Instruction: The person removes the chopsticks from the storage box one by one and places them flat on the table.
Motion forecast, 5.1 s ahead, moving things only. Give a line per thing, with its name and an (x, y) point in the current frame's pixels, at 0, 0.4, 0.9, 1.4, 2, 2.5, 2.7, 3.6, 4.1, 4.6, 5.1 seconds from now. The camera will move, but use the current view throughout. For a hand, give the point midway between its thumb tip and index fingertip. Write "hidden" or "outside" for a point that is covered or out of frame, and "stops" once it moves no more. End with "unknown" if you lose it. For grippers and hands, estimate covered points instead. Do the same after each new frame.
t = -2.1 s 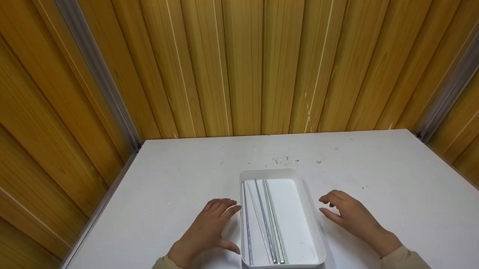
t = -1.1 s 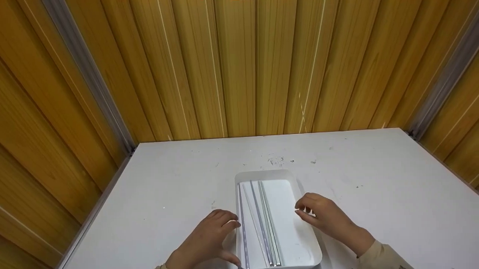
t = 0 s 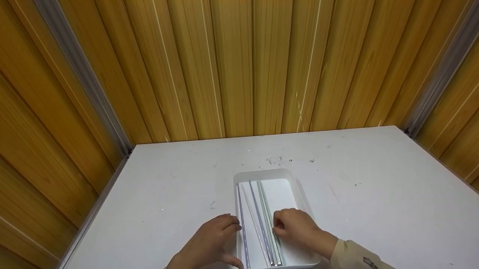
pale green chopstick: (269, 222) (269, 222) (273, 222) (276, 222) (285, 218) (297, 207) (302, 205) (313, 208) (310, 211) stops
right hand: (279, 232) (281, 231) (282, 232) (284, 232) (291, 224) (307, 214) (311, 212) (320, 216) (317, 218) stops

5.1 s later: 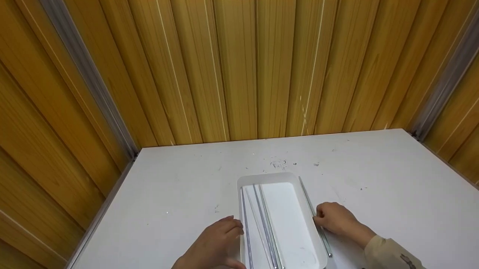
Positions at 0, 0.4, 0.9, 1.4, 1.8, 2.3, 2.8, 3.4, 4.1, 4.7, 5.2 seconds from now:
white chopstick: (271, 225) (271, 225) (271, 225) (271, 225) (271, 225) (271, 225) (271, 225) (272, 226) (274, 226) (276, 224) (281, 219)
right hand: (320, 224) (321, 221) (318, 214) (308, 213) (296, 220) (287, 229) (282, 238) (280, 238) (280, 237) (283, 235) (290, 230)

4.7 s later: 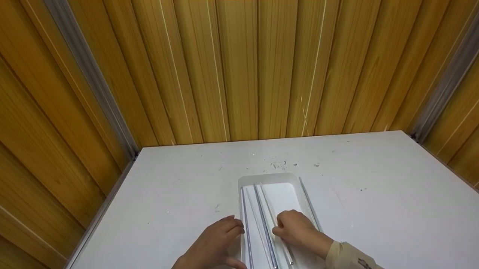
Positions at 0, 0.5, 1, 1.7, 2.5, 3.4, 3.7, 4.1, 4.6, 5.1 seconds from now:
white chopstick: (277, 224) (281, 219) (293, 213) (309, 210) (322, 215) stops
right hand: (283, 235) (291, 230) (303, 224) (317, 218) (330, 224) (331, 228) (330, 228) (330, 227) (330, 221) (319, 215)

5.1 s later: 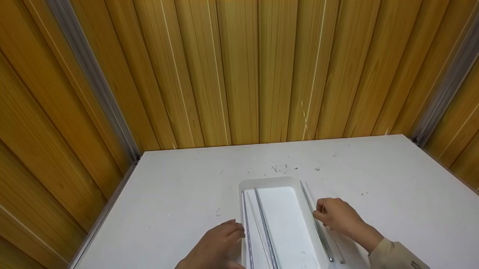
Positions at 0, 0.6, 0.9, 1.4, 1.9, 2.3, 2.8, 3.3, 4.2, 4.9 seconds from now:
pale green chopstick: (266, 229) (266, 229) (266, 229) (266, 229) (266, 229) (266, 229) (268, 229) (270, 229) (274, 228) (287, 225)
right hand: (320, 219) (301, 222) (293, 225) (285, 233) (280, 241) (279, 243) (277, 244) (276, 243) (281, 239) (294, 233)

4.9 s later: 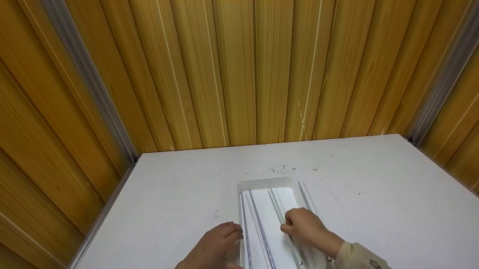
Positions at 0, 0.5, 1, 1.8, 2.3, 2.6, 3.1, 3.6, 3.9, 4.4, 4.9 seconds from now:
pale green chopstick: (285, 225) (293, 219) (300, 216) (311, 214) (320, 216) (325, 218) (327, 217) stops
right hand: (292, 233) (302, 228) (307, 226) (320, 224) (326, 226) (331, 226) (336, 228) (338, 225) (334, 219) (324, 213) (307, 214)

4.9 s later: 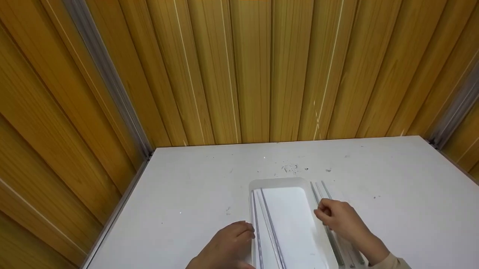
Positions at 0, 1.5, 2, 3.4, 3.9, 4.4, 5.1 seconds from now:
right hand: (320, 218) (286, 236) (284, 241) (284, 247) (285, 247) (286, 246) (290, 242)

